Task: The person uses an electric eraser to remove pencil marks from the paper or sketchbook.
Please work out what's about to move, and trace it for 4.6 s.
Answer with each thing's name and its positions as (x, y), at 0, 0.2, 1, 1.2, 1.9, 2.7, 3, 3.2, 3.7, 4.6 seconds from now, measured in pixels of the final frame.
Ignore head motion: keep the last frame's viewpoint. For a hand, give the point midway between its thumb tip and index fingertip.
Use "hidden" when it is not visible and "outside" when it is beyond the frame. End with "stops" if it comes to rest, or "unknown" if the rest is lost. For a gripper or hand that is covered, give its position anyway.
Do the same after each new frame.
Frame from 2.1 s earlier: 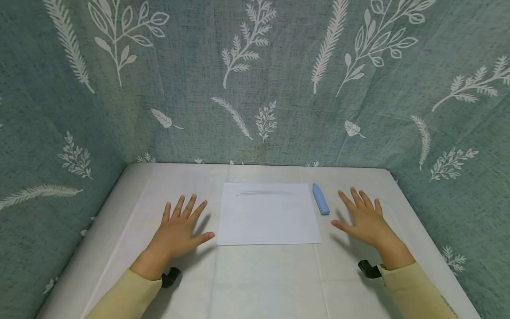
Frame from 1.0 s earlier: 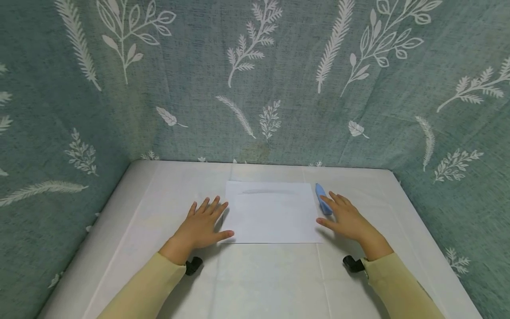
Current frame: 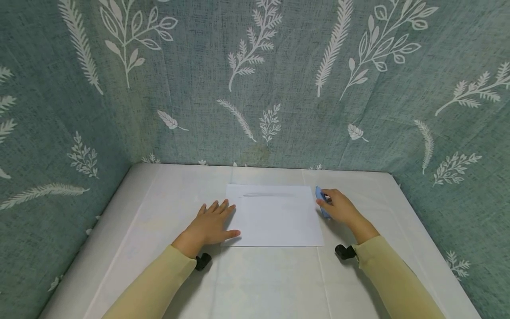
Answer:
right hand: (312, 195) (312, 194) (313, 194) (315, 194) (321, 199) (320, 202) (319, 199) (317, 198) (311, 195) (305, 194)

